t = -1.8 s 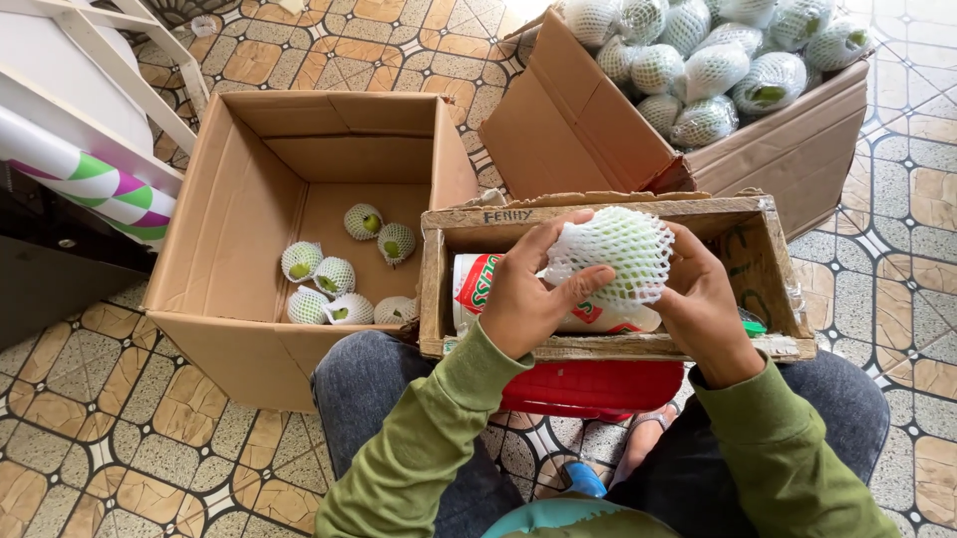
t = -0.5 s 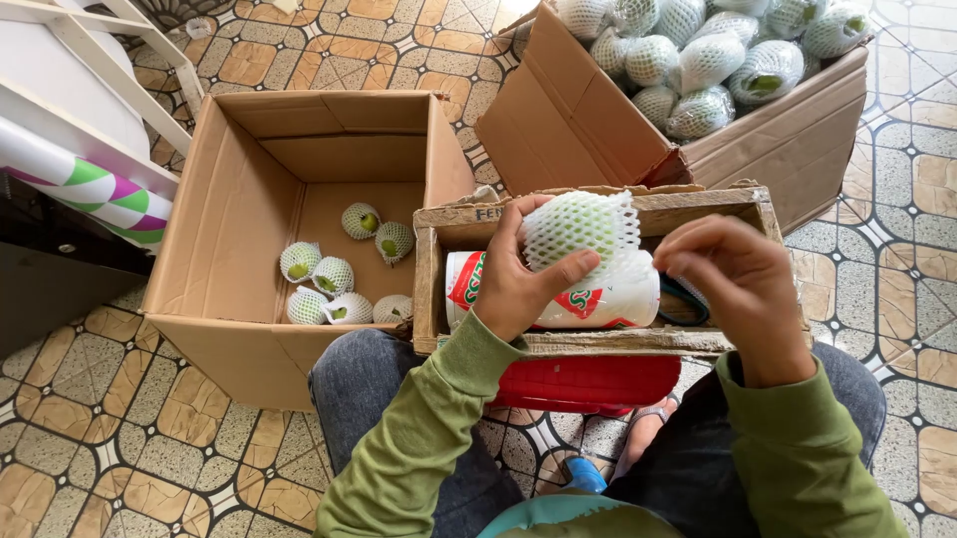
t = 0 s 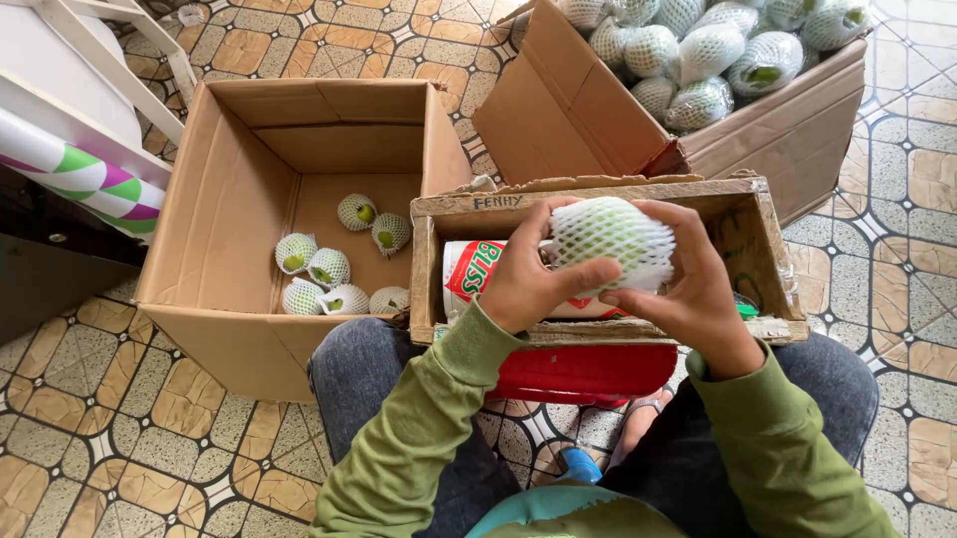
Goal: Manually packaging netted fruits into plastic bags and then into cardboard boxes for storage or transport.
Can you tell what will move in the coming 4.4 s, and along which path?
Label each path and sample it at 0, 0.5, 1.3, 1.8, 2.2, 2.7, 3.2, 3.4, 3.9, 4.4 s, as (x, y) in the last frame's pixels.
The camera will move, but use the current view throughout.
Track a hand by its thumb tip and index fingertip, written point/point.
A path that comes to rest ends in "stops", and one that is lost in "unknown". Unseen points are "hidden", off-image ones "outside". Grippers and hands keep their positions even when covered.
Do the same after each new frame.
green fruit in white foam net: (607, 245) (619, 244) (625, 249) (727, 207) (739, 206) (745, 207) (753, 242) (684, 302) (663, 252) (679, 229)
Bliss cling film roll: (541, 281) (541, 281) (541, 281) (550, 268) (550, 265) (556, 282) (559, 285) (567, 283) (562, 281) (563, 275)
left hand: (623, 282)/(588, 196) (617, 289)/(592, 190) (616, 270)/(593, 206) (555, 280)/(564, 242) (543, 302)/(574, 222) (617, 286)/(624, 237) (635, 234)/(624, 231) (647, 223)/(641, 219) (581, 269)/(568, 268) (536, 248)/(516, 243)
right hand: (598, 301)/(640, 208) (616, 311)/(650, 187) (610, 304)/(640, 202) (699, 243)/(720, 174) (714, 233)/(751, 175) (710, 250)/(766, 174) (720, 304)/(757, 197) (697, 357)/(654, 258) (674, 296)/(648, 225) (693, 261)/(659, 203)

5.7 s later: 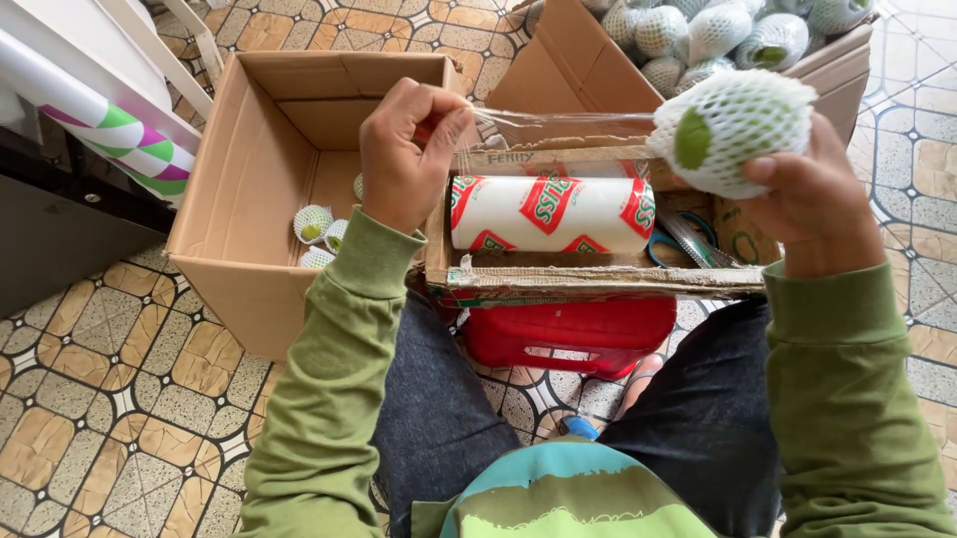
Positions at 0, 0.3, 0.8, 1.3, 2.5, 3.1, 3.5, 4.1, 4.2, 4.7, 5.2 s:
green fruit in white foam net: (734, 131) (743, 88) (718, 102) (750, 142) (604, 207) (600, 208) (602, 208) (598, 199) (595, 197) (597, 197) (587, 189)
Bliss cling film roll: (552, 214) (555, 208) (560, 227) (568, 227) (564, 220) stops
left hand: (468, 106)/(465, 117) (484, 49)/(490, 67) (641, 133)/(651, 126) (666, 88)/(660, 94) (637, 284)/(626, 285) (568, 302)/(549, 278) (615, 184)/(586, 195) (602, 172)/(572, 181) (601, 173)/(570, 179) (615, 168)/(577, 176) (596, 151)/(567, 169)
right hand: (737, 168)/(711, 91) (764, 133)/(731, 47) (736, 151)/(705, 61) (753, 180)/(722, 97) (673, 154)/(582, 190) (621, 176)/(590, 195) (615, 176)/(597, 192) (650, 206)/(636, 210) (648, 223)/(621, 232) (608, 230)/(610, 237) (644, 213)/(590, 203)

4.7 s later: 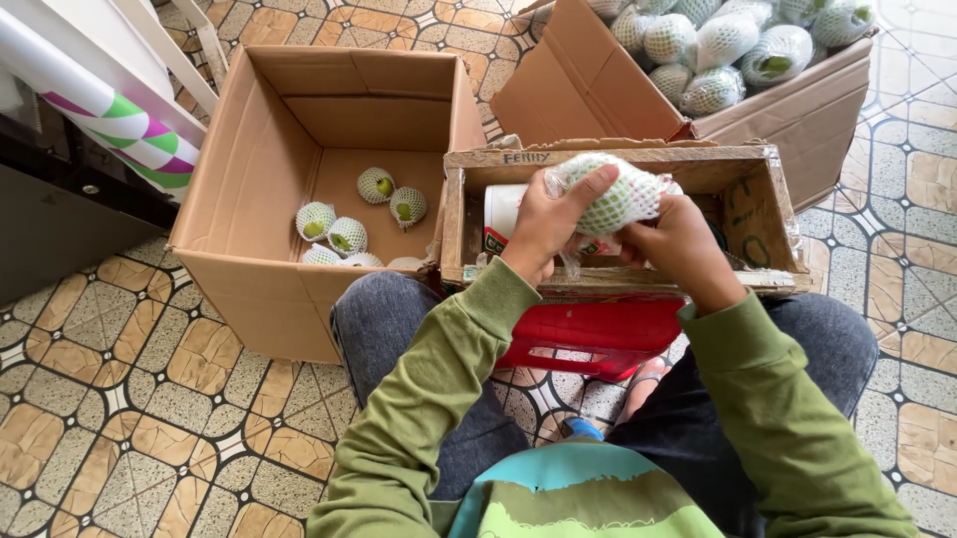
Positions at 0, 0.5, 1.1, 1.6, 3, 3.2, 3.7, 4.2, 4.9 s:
left hand: (630, 164)/(587, 173) (610, 147)/(576, 166) (611, 242)/(575, 233) (574, 228)/(577, 212) (601, 219)/(578, 169) (604, 227)/(577, 174) (596, 216)/(576, 194) (608, 227)/(574, 174) (573, 216)/(554, 207)
right hand: (614, 228)/(616, 235) (654, 209)/(599, 200) (621, 196)/(606, 178) (615, 215)/(614, 186) (691, 187)/(634, 201) (670, 189)/(609, 208) (624, 208)/(608, 191) (683, 240)/(672, 221) (619, 212)/(604, 195)

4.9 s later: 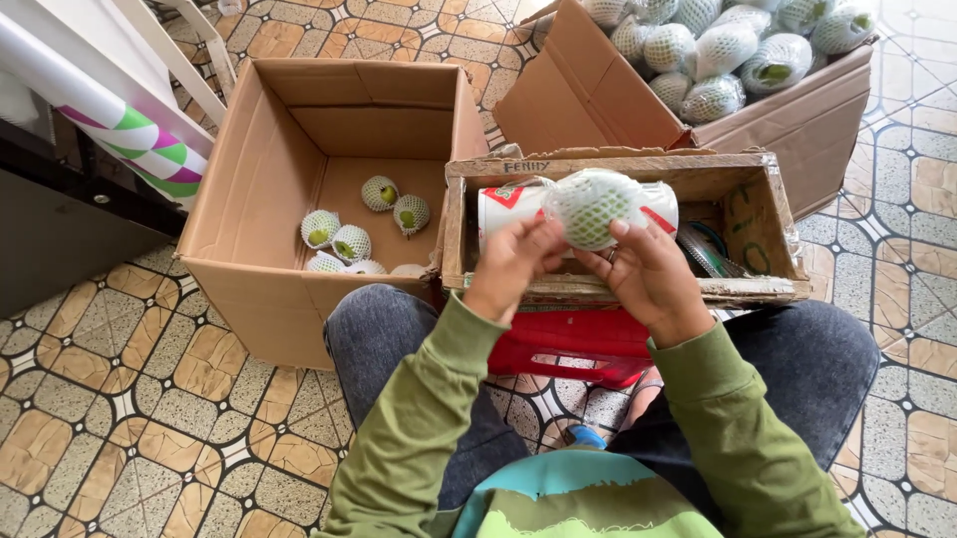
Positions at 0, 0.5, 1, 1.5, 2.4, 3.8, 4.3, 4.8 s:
green fruit in white foam net: (594, 209) (556, 237) (568, 300) (575, 334) (559, 336) (605, 208) (617, 225) (594, 268)
green utility knife: (704, 253) (697, 236) (692, 223) (699, 214) (712, 286) (696, 235) stops
left hand: (573, 227)/(555, 218) (568, 233)/(563, 225) (595, 326)/(549, 281) (596, 358)/(556, 315) (575, 353)/(564, 308) (625, 256)/(585, 184) (630, 293)/(592, 175) (581, 234)/(575, 224)
right hand: (618, 223)/(604, 206) (670, 261)/(651, 245) (704, 236)/(726, 244) (732, 248)/(702, 217) (769, 301)/(759, 268) (606, 263)/(611, 202) (622, 267)/(627, 217) (619, 292)/(604, 222)

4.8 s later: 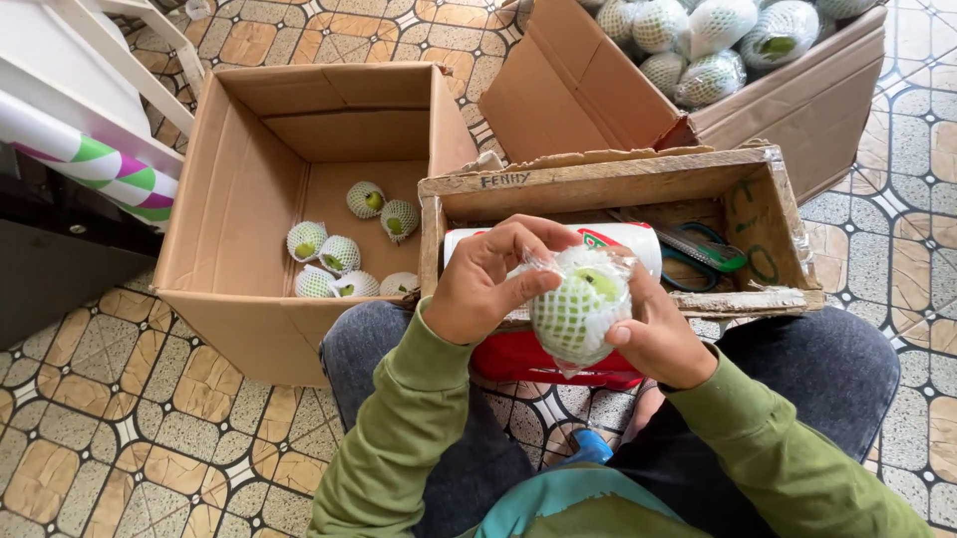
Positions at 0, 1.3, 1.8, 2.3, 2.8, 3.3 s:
green fruit in white foam net: (579, 305) (602, 309) (603, 305) (585, 327) (601, 316) (601, 316)
left hand: (559, 275)/(553, 261) (586, 326)/(574, 312) (582, 288)/(572, 299) (568, 288)/(574, 261) (548, 280)/(546, 265) (528, 263)/(534, 263)
right hand: (608, 330)/(591, 245) (641, 298)/(595, 259) (641, 295)/(601, 250) (604, 347)/(578, 274) (639, 336)/(590, 256) (636, 356)/(601, 262)

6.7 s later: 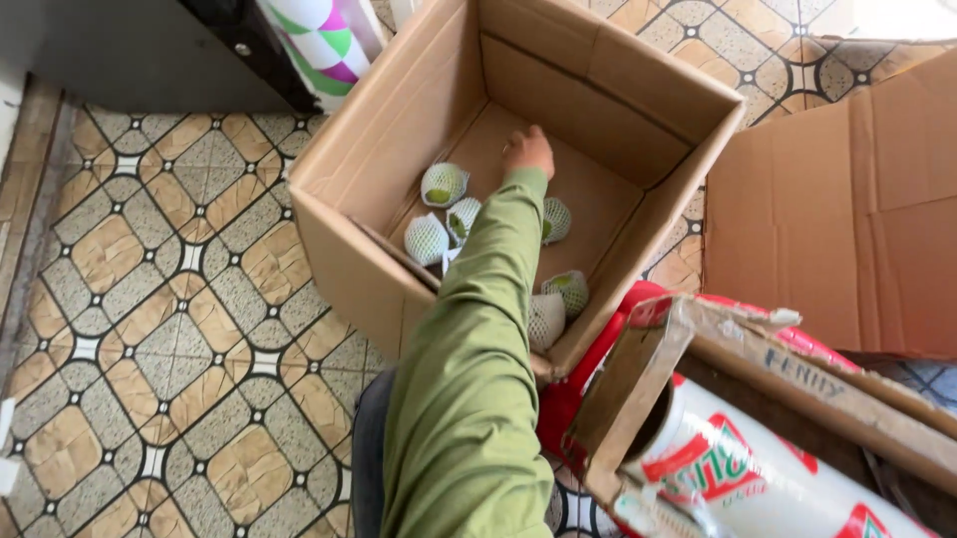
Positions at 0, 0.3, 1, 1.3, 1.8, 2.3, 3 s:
green fruit in white foam net: hidden (523, 177) (713, 356) outside outside outside outside
left hand: (545, 154)/(533, 132) (543, 182)/(517, 153) (703, 318)/(770, 353) outside (865, 530)/(877, 447) outside (884, 486)/(888, 475)

